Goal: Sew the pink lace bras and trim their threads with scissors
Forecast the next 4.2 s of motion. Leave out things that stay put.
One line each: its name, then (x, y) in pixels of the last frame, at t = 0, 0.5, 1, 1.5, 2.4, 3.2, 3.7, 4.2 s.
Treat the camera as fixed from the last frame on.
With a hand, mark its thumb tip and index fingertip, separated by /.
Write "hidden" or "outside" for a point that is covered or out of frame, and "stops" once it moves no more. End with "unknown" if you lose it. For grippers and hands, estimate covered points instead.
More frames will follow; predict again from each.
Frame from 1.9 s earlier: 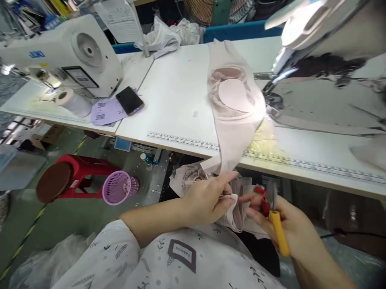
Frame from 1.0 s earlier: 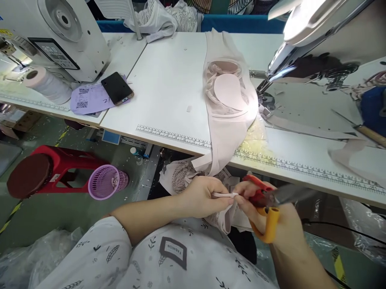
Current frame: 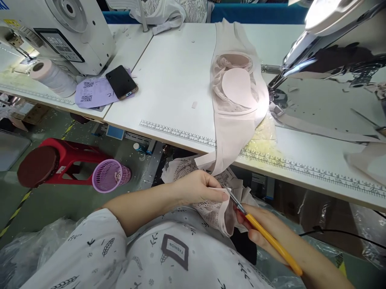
scissors with red and yellow handles: (245, 213) (244, 213) (243, 209) (230, 228) (251, 211) (255, 214) (254, 217) (256, 221)
pink lace bra: (221, 212) (220, 211) (222, 211) (219, 204) (222, 215) (225, 214) stops
left hand: (238, 202)/(216, 201) (238, 202)/(214, 198) (230, 198)/(216, 200) (224, 189)/(215, 192) (223, 206)/(217, 204) (222, 209)/(217, 209) (223, 209)/(218, 210) (226, 211)/(219, 211)
right hand: (252, 235)/(246, 229) (243, 234)/(247, 228) (235, 215)/(247, 225) (231, 224)/(235, 230) (244, 219)/(259, 225) (252, 221)/(264, 223) (247, 229)/(261, 225) (247, 232)/(263, 232)

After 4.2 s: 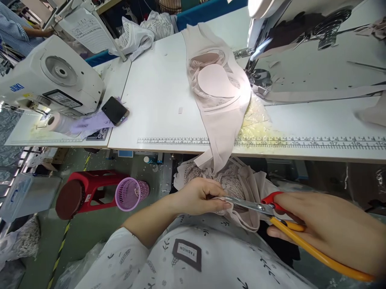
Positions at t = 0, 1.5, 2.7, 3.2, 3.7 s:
scissors with red and yellow handles: (274, 211) (288, 218) (311, 196) (212, 131) hidden
pink lace bra: (236, 212) (239, 203) (224, 214) (222, 197) (223, 193)
left hand: (233, 208)/(229, 209) (233, 198)/(229, 201) (173, 178)/(177, 163) (183, 175)/(186, 172) (185, 178)/(188, 175)
right hand: (265, 226)/(287, 223) (261, 227)/(262, 207) (295, 215)/(309, 216) (217, 141)/(225, 143) unknown

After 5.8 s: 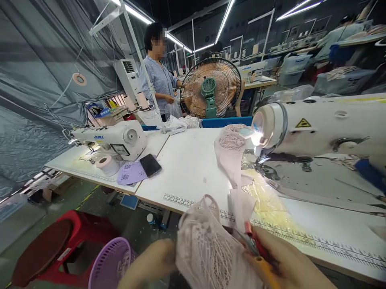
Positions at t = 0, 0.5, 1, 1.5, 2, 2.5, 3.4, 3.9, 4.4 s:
scissors with red and yellow handles: (253, 249) outside (243, 241) (236, 281) (241, 238) (233, 234) (232, 242) outside outside
pink lace bra: (210, 249) (207, 266) (191, 288) outside (232, 283) (231, 279) (230, 286) (231, 287) outside
right hand: (242, 256)/(253, 259) outside (254, 251)/(258, 248) outside (249, 260)/(260, 257) (241, 248)/(254, 246) (243, 257)/(246, 253) outside outside

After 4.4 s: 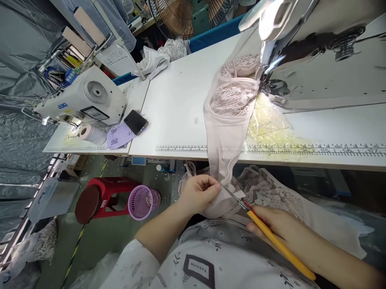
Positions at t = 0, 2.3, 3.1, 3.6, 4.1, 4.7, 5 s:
scissors with red and yellow handles: (247, 209) (247, 204) (275, 201) (303, 199) (290, 187) (290, 213) (289, 213)
pink lace bra: (220, 204) (236, 220) (226, 211) (266, 225) (260, 220) (250, 217) (249, 218)
left hand: (225, 187)/(216, 190) (238, 209)/(237, 211) (202, 190)/(200, 179) (254, 208)/(259, 183) (260, 203)/(251, 207) (259, 196)/(240, 199) (259, 197)/(238, 198)
right hand: (242, 222)/(263, 231) (241, 209)/(262, 214) unknown

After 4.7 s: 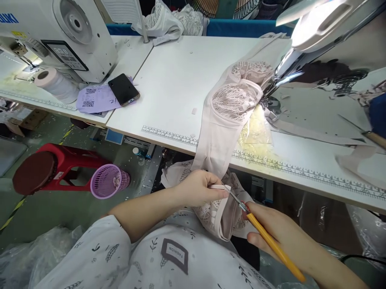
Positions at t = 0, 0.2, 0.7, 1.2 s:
scissors with red and yellow handles: (248, 212) (247, 212) (246, 207) (217, 219)
pink lace bra: (220, 214) (219, 214) (218, 214) (195, 201)
left hand: (234, 197)/(215, 196) (235, 197)/(214, 195) (229, 195)/(212, 194) (193, 183)/(183, 184)
right hand: (247, 235)/(251, 229) (242, 230)/(253, 231) (237, 214)/(252, 225) (221, 217)/(214, 216)

